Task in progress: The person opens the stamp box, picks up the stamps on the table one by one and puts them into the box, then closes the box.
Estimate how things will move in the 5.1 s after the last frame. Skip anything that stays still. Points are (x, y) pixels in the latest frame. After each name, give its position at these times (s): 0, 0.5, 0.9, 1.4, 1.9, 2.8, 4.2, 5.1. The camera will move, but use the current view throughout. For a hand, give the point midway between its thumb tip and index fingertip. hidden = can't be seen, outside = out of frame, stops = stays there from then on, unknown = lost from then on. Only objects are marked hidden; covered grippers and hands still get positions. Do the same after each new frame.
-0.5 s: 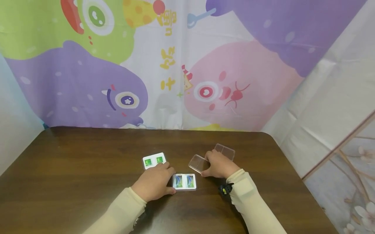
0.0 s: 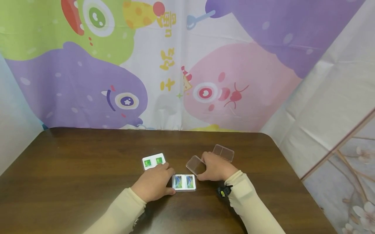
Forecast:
white box with blue stamps: (184, 182) (184, 182) (183, 182) (183, 182) (183, 182) (183, 183) (198, 177) (211, 172)
clear plastic lid: (197, 166) (189, 174) (185, 178) (184, 180) (183, 181) (183, 182) (198, 176) (211, 172)
left hand: (174, 180) (174, 180) (173, 180) (174, 179) (174, 179) (175, 180) (174, 180) (165, 168)
right hand: (198, 169) (190, 175) (187, 177) (185, 178) (185, 179) (185, 181) (199, 176) (215, 155)

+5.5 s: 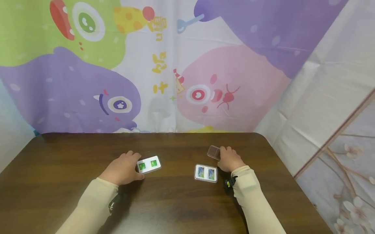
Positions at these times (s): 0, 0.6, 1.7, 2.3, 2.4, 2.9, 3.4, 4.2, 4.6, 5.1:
white box with green stamps: (149, 164) (151, 170) (172, 186) stops
clear plastic lid: (217, 154) (217, 154) (215, 156) (215, 155) (215, 155) (214, 157) (207, 151) (181, 172) (176, 179) (173, 183)
left hand: (143, 165) (144, 172) (164, 185) (162, 186) (162, 186) (162, 186) (162, 186) (162, 185) (164, 180) (163, 183)
right hand: (217, 154) (217, 152) (216, 155) (216, 154) (216, 154) (215, 159) (208, 151) (184, 171) (179, 178) (177, 182)

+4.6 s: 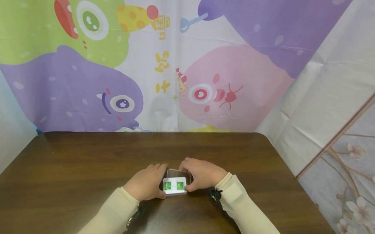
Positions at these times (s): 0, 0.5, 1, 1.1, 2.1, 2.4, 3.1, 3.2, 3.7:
clear plastic lid: (179, 178) (176, 182) (175, 184) (175, 184) (174, 185) (174, 186) (174, 185) (174, 185) hidden
right hand: (181, 177) (179, 181) (178, 181) (178, 182) (176, 180) (185, 167) (200, 172) (199, 173) unknown

